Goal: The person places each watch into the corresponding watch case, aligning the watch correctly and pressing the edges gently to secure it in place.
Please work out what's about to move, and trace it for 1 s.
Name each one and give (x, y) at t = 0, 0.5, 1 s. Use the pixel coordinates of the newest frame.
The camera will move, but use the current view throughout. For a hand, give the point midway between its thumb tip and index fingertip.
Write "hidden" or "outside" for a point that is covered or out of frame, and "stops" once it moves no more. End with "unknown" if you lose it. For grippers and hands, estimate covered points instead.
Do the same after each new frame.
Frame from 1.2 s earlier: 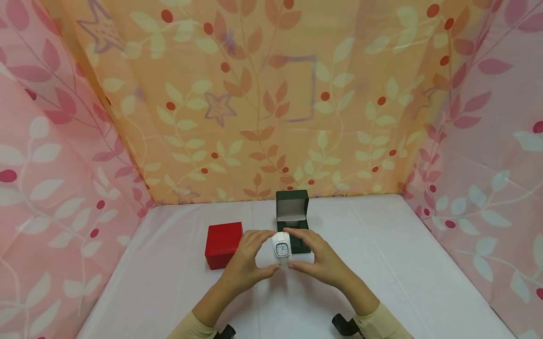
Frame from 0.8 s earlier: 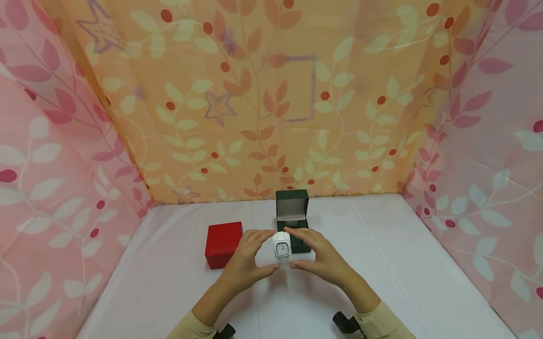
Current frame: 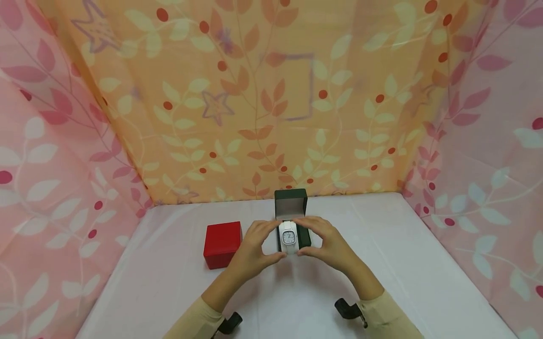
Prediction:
white watch on a white cushion: (288, 237) (293, 229) (296, 228)
left hand: (283, 240) (287, 231) (291, 228)
right hand: (295, 239) (298, 230) (301, 227)

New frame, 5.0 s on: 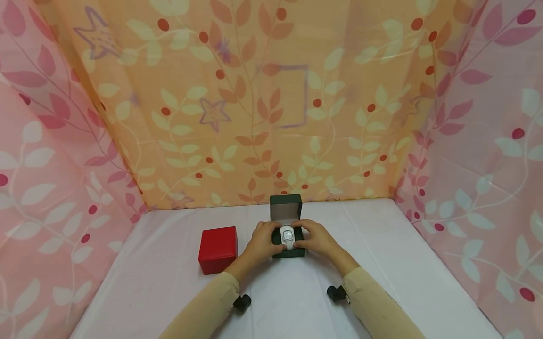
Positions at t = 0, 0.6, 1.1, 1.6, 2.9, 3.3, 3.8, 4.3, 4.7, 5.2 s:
left hand: (283, 238) (283, 237) (283, 236) (280, 232) (267, 207) (269, 204) (272, 203) (272, 203) (271, 205) (271, 209)
right hand: (291, 237) (291, 236) (291, 236) (295, 232) (307, 207) (301, 201) (300, 200) (299, 202) (298, 205) (299, 209)

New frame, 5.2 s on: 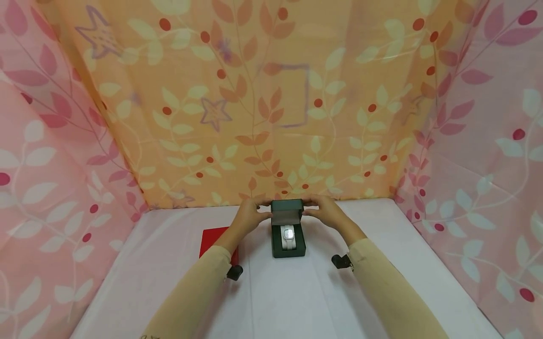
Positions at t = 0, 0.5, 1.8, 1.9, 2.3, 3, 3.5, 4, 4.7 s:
left hand: (272, 209) (273, 210) (274, 219) (273, 219) (274, 222) (274, 227) stops
right hand: (300, 209) (301, 212) (302, 218) (302, 219) (302, 221) (302, 226) stops

